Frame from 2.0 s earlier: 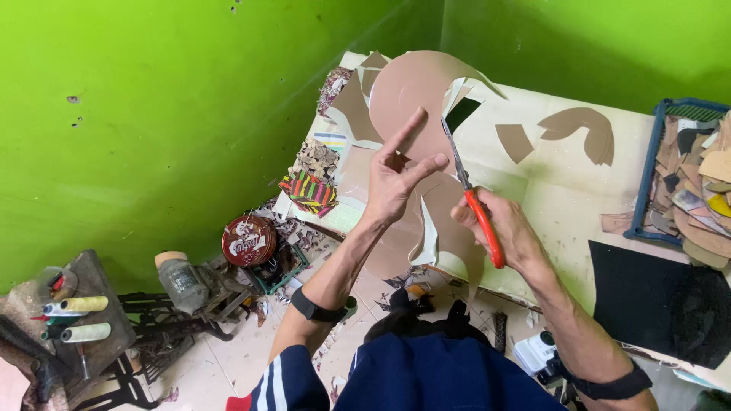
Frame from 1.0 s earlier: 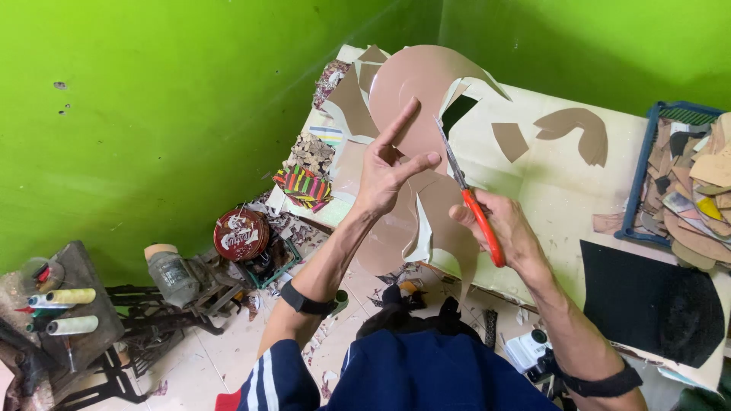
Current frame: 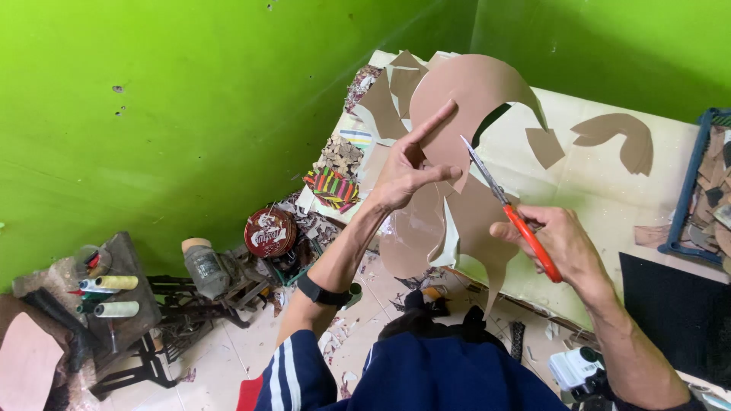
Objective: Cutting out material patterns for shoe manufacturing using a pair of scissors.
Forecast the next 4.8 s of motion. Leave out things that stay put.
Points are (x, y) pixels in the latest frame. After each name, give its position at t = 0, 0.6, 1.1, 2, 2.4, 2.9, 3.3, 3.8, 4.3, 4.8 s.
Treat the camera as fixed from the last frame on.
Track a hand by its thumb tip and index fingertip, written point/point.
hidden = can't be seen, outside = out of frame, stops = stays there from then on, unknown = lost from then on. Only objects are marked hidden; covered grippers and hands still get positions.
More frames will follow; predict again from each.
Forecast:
scissors with red and yellow handles: (505, 202) (506, 209) (511, 210) (494, 224) (504, 223) (509, 223) (509, 220) (506, 228) (508, 226) (507, 221)
curved tan leather shoe piece: (466, 94) (495, 126) (492, 126) (486, 163) (485, 155) (485, 151) (486, 145) (476, 150) (489, 159) (486, 157)
left hand: (454, 176)/(452, 104) (470, 187)/(472, 123) (469, 187)/(468, 124) (448, 185)/(467, 145) (455, 178)/(462, 135) (455, 172)/(459, 133) (458, 171)/(456, 129) (449, 185)/(461, 139) (469, 193)/(481, 139) (464, 184)/(475, 138)
right hand: (491, 229)/(517, 244) (498, 231)/(510, 246) (501, 235)/(525, 250) (489, 236)/(496, 252) (504, 235)/(498, 254) (503, 229)/(504, 251) (498, 234)/(503, 246) (499, 244)/(508, 257) (507, 242)/(508, 255) (511, 240)/(510, 257)

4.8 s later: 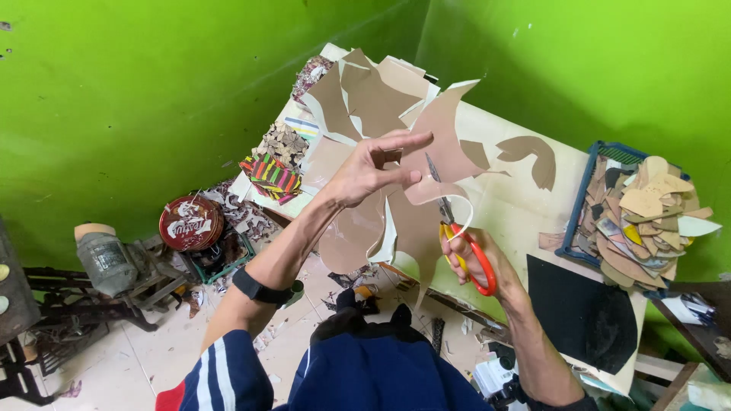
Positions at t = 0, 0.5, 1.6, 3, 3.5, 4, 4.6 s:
curved tan leather shoe piece: (439, 158) (437, 156) (449, 167) (443, 184) (444, 188) (452, 190) (447, 202)
left hand: (417, 181)/(430, 139) (426, 183)/(433, 132) (425, 163)/(424, 132) (438, 170)/(430, 130) (439, 174)/(433, 133) (433, 175)/(430, 134) (431, 179)/(433, 137)
right hand: (452, 238)/(449, 254) (463, 235)/(444, 245) (448, 228)/(451, 239) (439, 222)/(444, 229) (440, 223)/(441, 225) (474, 210)/(453, 216) (465, 245)/(452, 238)

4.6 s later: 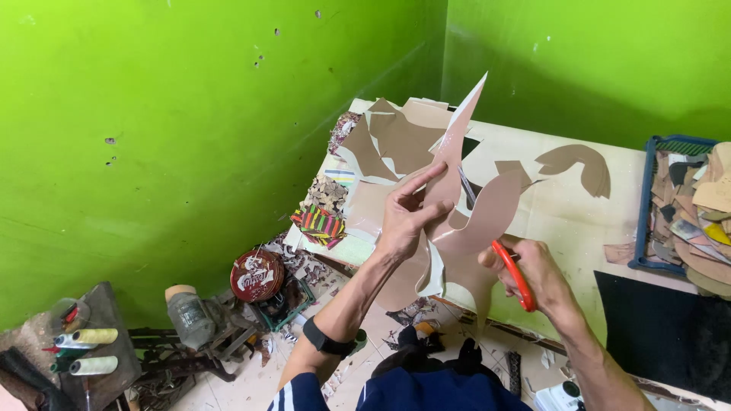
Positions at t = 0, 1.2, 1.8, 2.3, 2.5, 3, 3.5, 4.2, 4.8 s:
scissors with red and yellow handles: (493, 241) (494, 225) (544, 187) (596, 184) (572, 188) (474, 239) (476, 232) (480, 232) (488, 235)
curved tan leather shoe piece: (468, 226) (468, 219) (435, 230) (466, 193) (441, 171) (437, 152) (439, 151) (440, 153) (444, 157)
left hand: (448, 206)/(443, 166) (448, 215)/(459, 172) (445, 224)/(453, 166) (448, 198)/(468, 205) (426, 176)/(451, 180) (421, 164)/(446, 154) (427, 167)/(452, 158) (427, 166)/(451, 155) (428, 168)/(451, 161)
right hand: (500, 266)/(487, 259) (482, 250)/(492, 253) (497, 219)/(508, 209) (528, 193)/(555, 188) (528, 199)/(539, 198) (462, 261)/(470, 261) (461, 254)/(473, 258) (463, 252)/(478, 261) (473, 254)/(497, 265)

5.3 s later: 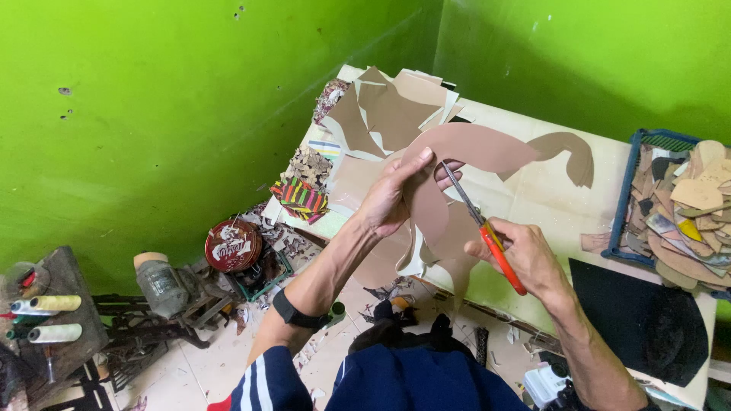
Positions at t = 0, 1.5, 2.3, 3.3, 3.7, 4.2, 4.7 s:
scissors with red and yellow handles: (482, 224) (484, 228) (483, 229) (486, 234) (487, 237) (488, 242) (488, 253)
curved tan leather shoe piece: (441, 142) (445, 153) (441, 155) (454, 164) (456, 168) (457, 174) (458, 168)
left hand: (425, 151)/(449, 145) (422, 155)/(448, 158) (426, 157)/(449, 165) (432, 163)/(452, 179) (434, 164)/(452, 185) (434, 172)/(451, 193) (431, 162)/(452, 175)
right hand: (465, 249)/(493, 252) (467, 251)/(494, 255) (468, 253)/(493, 257) (473, 265)/(498, 263) (475, 267)/(499, 262) (477, 272)/(503, 265) (480, 286)/(504, 274)

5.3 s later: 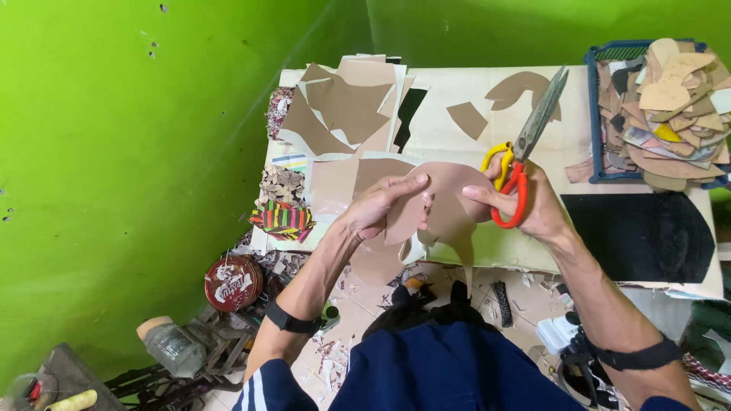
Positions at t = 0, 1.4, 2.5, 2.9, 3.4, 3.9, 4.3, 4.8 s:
scissors with red and yellow handles: (517, 158) (537, 110) (397, 221) (418, 243) (469, 319) (495, 279) (501, 255) (484, 277)
curved tan leather shoe piece: (445, 183) (499, 111) hidden hidden hidden hidden hidden hidden
large glossy tan leather sheet: (411, 237) (397, 238) (401, 215) (404, 216) (396, 210) (394, 230) (411, 228) (421, 229)
left hand: (421, 177)/(431, 195) (393, 216)/(392, 212) (347, 270)/(344, 263) (347, 274)/(337, 267) (356, 251)/(358, 236) (341, 242)/(348, 228) (338, 272)/(342, 248) (361, 255)/(339, 233)
right hand: (469, 192)/(495, 185) (520, 127)/(532, 118) (390, 247)/(409, 224) (419, 266)/(425, 247) (460, 340)/(479, 320) (491, 280)/(476, 288) (466, 269)/(489, 267) (463, 290)/(475, 290)

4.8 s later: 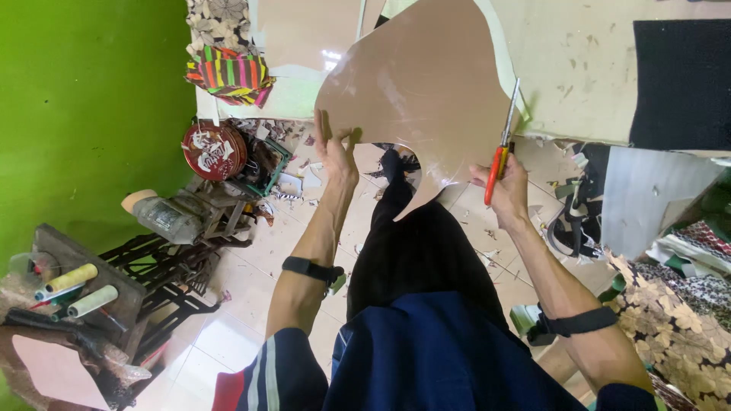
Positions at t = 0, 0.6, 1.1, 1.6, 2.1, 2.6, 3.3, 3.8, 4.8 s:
scissors with red and yellow handles: (503, 148) (493, 158) (521, 145) (494, 201) (479, 203) (481, 204) (483, 191) (482, 194) (438, 170)
large glossy tan leather sheet: (423, 91) (419, 99) (427, 95) (431, 82) (430, 79) (432, 81) (431, 89) (430, 86) (384, 20)
left hand: (347, 133)/(317, 107) (428, 186)/(431, 173) (449, 175)/(459, 149) (472, 164)/(478, 130) (486, 163)/(488, 124) (489, 165)/(491, 125) (478, 179)/(483, 138) (467, 162)/(466, 123) (361, 105)/(310, 47)
right hand: (473, 167)/(489, 165) (470, 180)/(483, 174) (496, 157)/(507, 155) (481, 206)/(474, 215) (469, 203)/(461, 219) (468, 205)/(463, 221) (473, 192)/(464, 213) (471, 195)/(468, 222) (420, 192)/(433, 193)

